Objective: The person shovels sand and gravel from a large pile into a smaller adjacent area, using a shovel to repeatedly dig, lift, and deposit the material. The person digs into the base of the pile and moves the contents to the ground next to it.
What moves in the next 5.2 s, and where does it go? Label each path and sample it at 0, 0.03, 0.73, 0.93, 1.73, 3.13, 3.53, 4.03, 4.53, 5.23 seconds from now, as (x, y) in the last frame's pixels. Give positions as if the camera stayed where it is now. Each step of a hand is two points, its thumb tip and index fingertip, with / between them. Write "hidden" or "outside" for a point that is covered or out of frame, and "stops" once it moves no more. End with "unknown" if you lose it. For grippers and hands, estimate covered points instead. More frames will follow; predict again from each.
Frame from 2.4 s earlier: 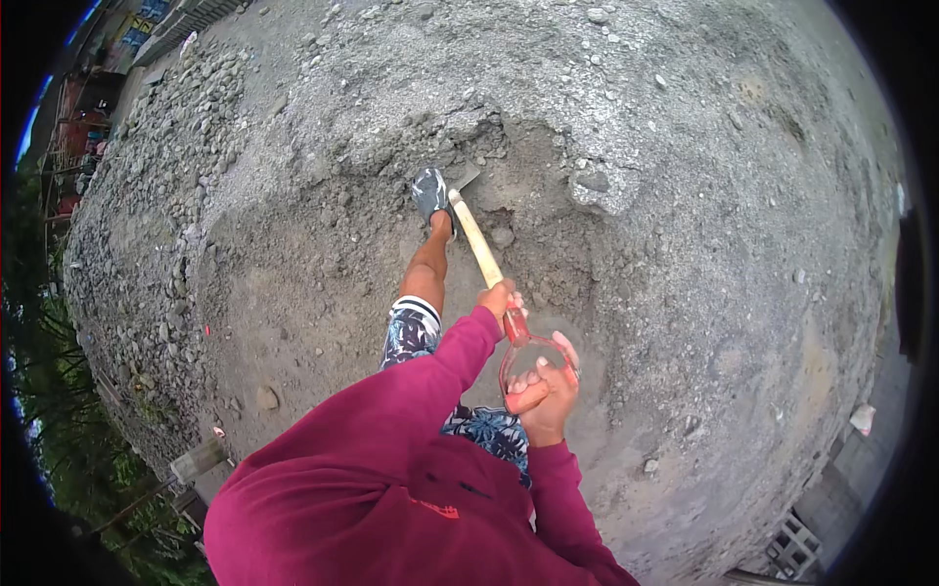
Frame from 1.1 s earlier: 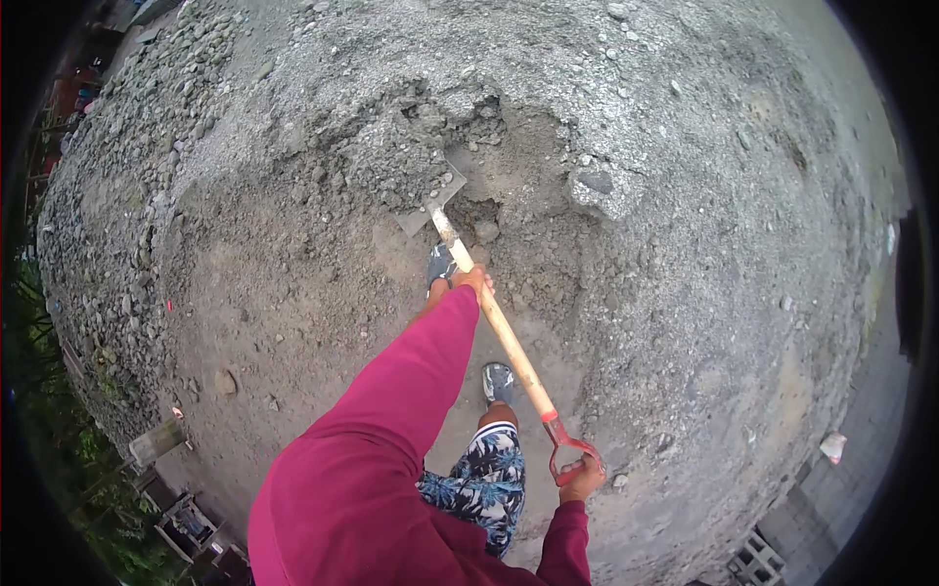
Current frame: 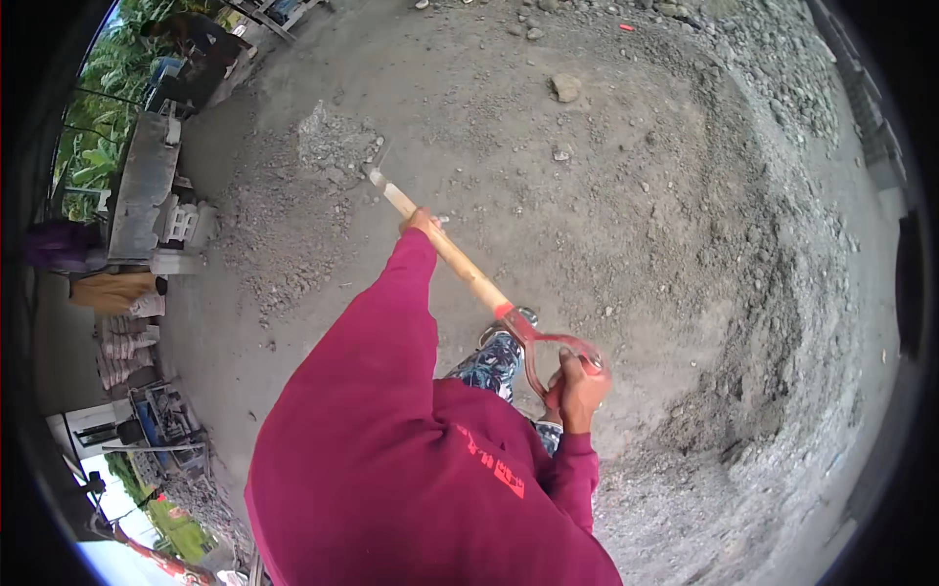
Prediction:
wooden shovel with red grip: (452, 256) (443, 246) (601, 412) (644, 439) (678, 432) (671, 407) (634, 464) (544, 391) (403, 190) (641, 413)
left hand: (429, 217)/(433, 224) (399, 200)/(402, 206) (597, 385)/(590, 383) (615, 443)/(609, 440) (644, 442)/(640, 440) (691, 402)/(689, 402) (653, 434)/(650, 435) (535, 297)/(526, 301) (458, 188)/(456, 191) (612, 420)/(606, 418)
right hand: (576, 382)/(576, 372) (542, 345)/(553, 328) (563, 549)/(576, 539) (530, 549)/(531, 545) (621, 496)/(621, 488) (562, 473)/(559, 474) (521, 562)/(520, 562) (586, 511)/(578, 515) (409, 290)/(435, 274) (556, 532)/(560, 523)

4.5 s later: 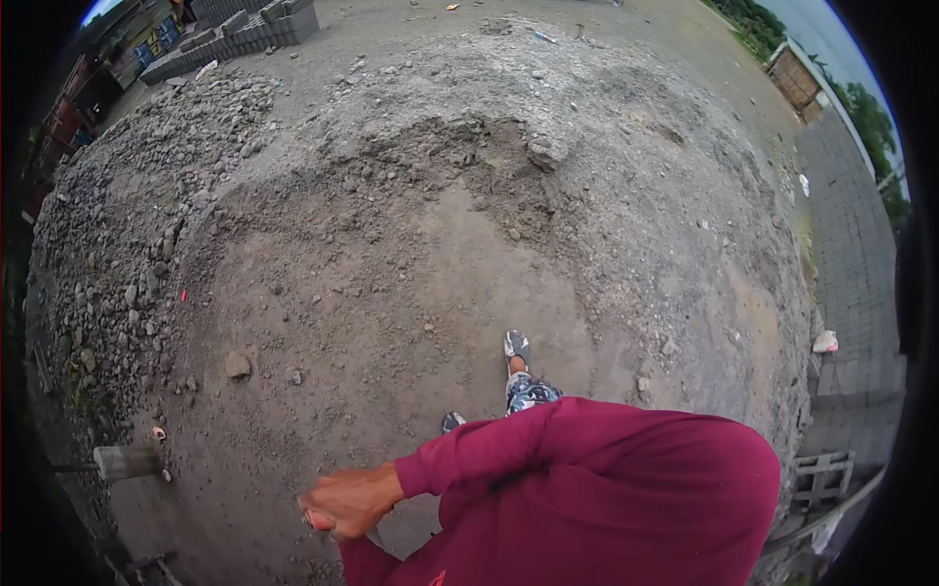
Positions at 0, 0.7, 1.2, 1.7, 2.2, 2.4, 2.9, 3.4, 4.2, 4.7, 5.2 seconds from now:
wooden shovel with red grip: (317, 519) (495, 289) (490, 200) (457, 143) (456, 197) (456, 198) (463, 201) (537, 248) (473, 339) (414, 417) (513, 304)
left hand: (327, 472)/(330, 473) (514, 309)/(514, 315) (504, 224)/(503, 229) (475, 170)/(474, 174) (458, 192)/(456, 210) (439, 183)/(440, 191) (454, 193)/(453, 196) (504, 234)/(506, 237) (344, 482)/(349, 481) (405, 406)/(416, 405) (535, 316)/(536, 323)
right hand: (348, 527)/(341, 510) (609, 347)/(605, 340) (544, 223)/(544, 225) (502, 152)/(501, 155) (529, 223)/(529, 224) (532, 228)/(531, 229) (566, 238)/(563, 238) (663, 293)/(664, 293) (415, 519)/(403, 503) (490, 332)/(473, 313) (640, 340)/(635, 344)

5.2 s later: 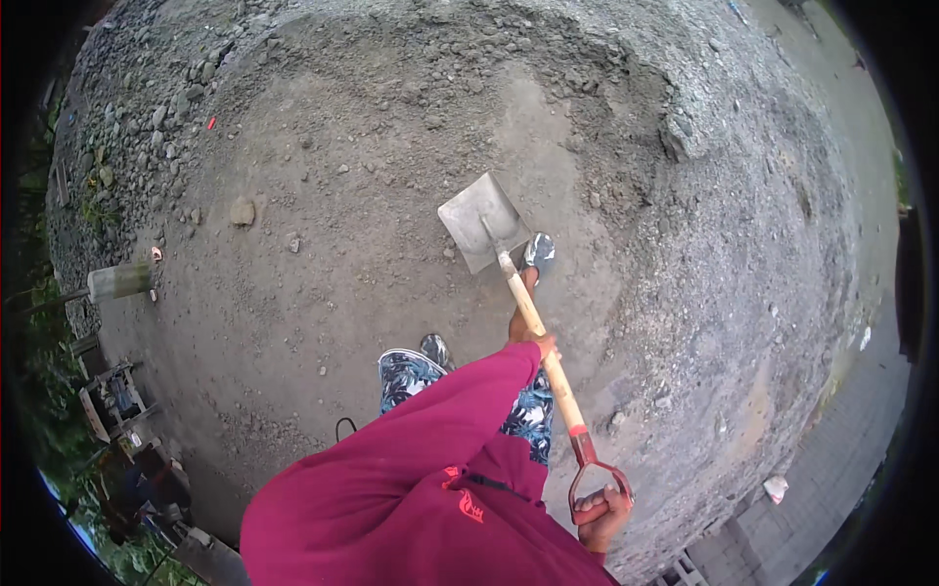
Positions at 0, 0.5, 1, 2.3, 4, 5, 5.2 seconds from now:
wooden shovel with red grip: (534, 322) (538, 155) (532, 65) (528, 106) (354, 358) (491, 292) (460, 237)
left hand: (553, 334)/(550, 339) (531, 176)/(525, 181) (544, 101)/(540, 106) (514, 86)/(513, 90) (328, 327)/(340, 328) (491, 277)/(490, 282) (451, 217)/(449, 223)
right hand: (612, 488)/(606, 484) (591, 243)/(585, 242) (593, 105)/(588, 108) (655, 208)/(650, 207) (417, 401)/(422, 341) (580, 413)/(573, 417) (529, 354)/(522, 361)

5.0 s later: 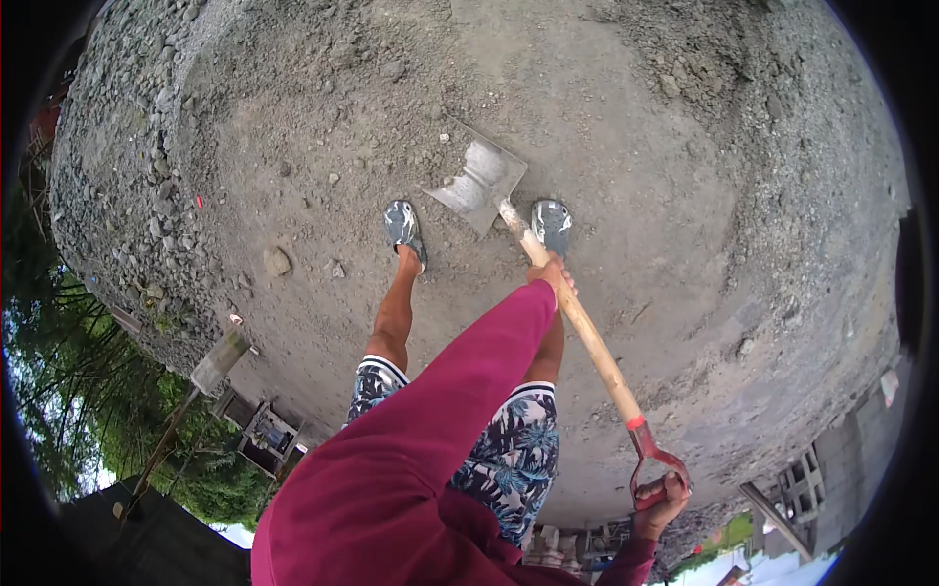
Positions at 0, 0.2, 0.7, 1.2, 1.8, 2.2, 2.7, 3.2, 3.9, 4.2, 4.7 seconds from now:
wooden shovel with red grip: (571, 305) (501, 254) (555, 271) (386, 119) (312, 157) (458, 189) (359, 82) (333, 2) (404, 36) (415, 48) (423, 69)
left hand: (569, 263)/(569, 271) (486, 202)/(487, 208) (545, 215)/(542, 224) (399, 106)/(399, 113) (326, 93)/(328, 96) (482, 152)/(482, 156) (419, 104)/(425, 111) (389, 11)/(392, 17) (432, 41)/(444, 53) (405, 23)/(414, 33) (410, 37)/(412, 42)
right hand: (683, 476)/(676, 475) (620, 430)/(611, 439) (654, 481)/(645, 475) (476, 331)/(451, 346) (357, 390)/(372, 382) (524, 470)/(537, 432) (468, 287)/(485, 237) (376, 27)/(419, 6) (551, 122)/(552, 121) (569, 145)/(567, 149) (656, 224)/(649, 222)

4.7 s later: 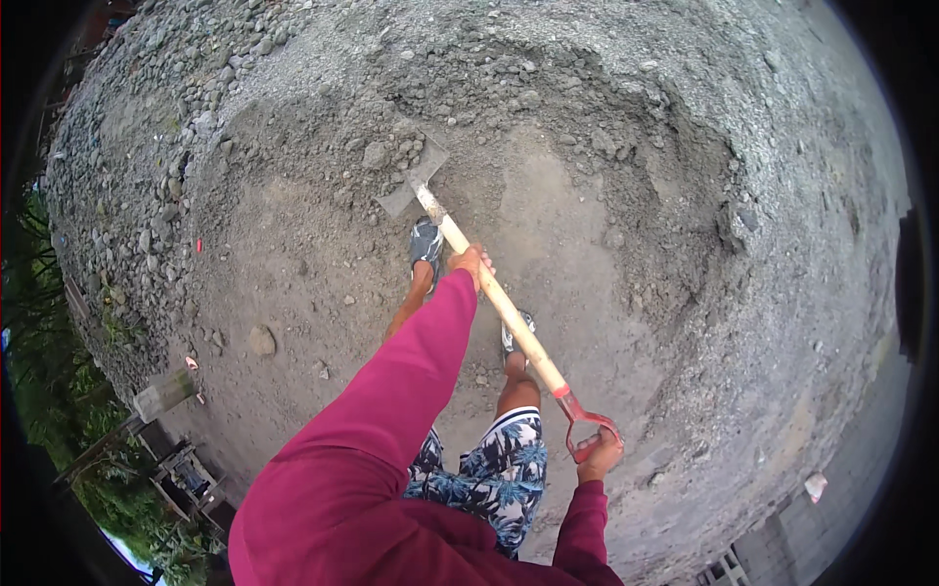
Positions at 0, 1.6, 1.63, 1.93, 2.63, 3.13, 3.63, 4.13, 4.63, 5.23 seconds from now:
wooden shovel with red grip: (490, 287) (438, 441) (452, 431) (487, 372) (413, 261) (392, 214) (429, 240) (432, 285) (454, 424) (319, 579)
left hand: (482, 244)/(482, 248) (426, 410)/(427, 413) (449, 398)/(450, 401) (499, 344)/(498, 347) (453, 270)/(457, 277) (429, 223)/(433, 229) (425, 213)/(429, 219) (407, 241)/(409, 246) (440, 385)/(448, 390) (320, 545)/(324, 543)
right hand: (606, 428)/(602, 425) (556, 565)/(558, 553) (572, 565)/(571, 555) (578, 510)/(574, 503) (517, 394)/(512, 395) (500, 304)/(496, 306) (537, 332)/(536, 332) (566, 388)/(563, 388) (637, 509)/(628, 506) outside/(293, 584)

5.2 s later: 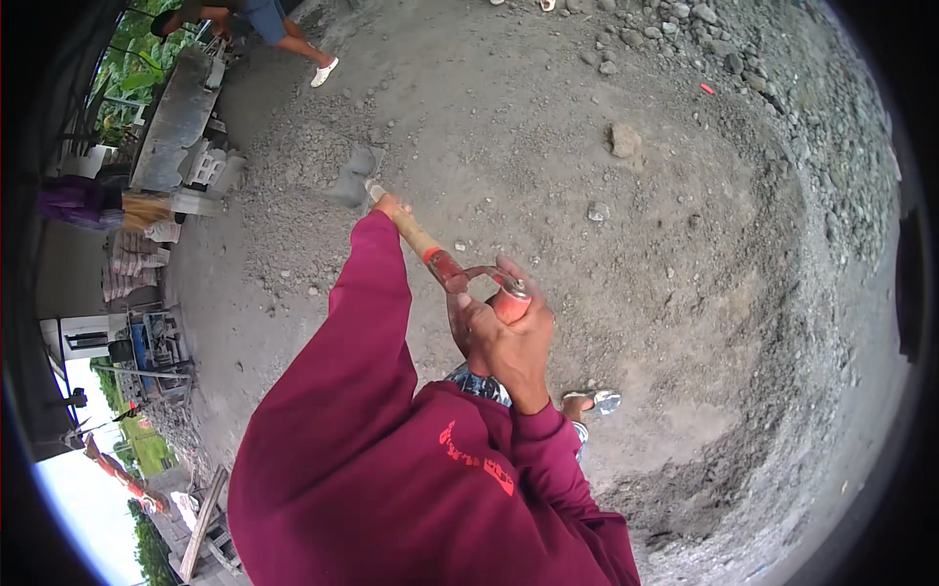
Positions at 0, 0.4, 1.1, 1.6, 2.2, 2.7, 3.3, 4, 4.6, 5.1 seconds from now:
wooden shovel with red grip: (420, 240) (595, 396) (700, 495) (729, 493) (737, 467) (725, 449) (709, 485) (576, 350) (639, 385) (720, 493)
left hand: (430, 206)/(431, 210) (587, 356)/(581, 358) (679, 487)/(676, 485) (701, 491)/(698, 488) (728, 471)/(717, 468) (739, 440)/(736, 437) (725, 475)/(722, 473) (529, 263)/(526, 270) (610, 335)/(607, 335) (708, 485)/(704, 482)
right hand: (506, 314)/(535, 287) (629, 503)/(640, 491) (643, 550)/(640, 543) (688, 551)/(685, 544) (682, 511)/(681, 509) (656, 502)/(655, 500) (600, 562)/(601, 558) (658, 453)/(662, 451) (679, 514)/(687, 498) (672, 567)/(668, 560)

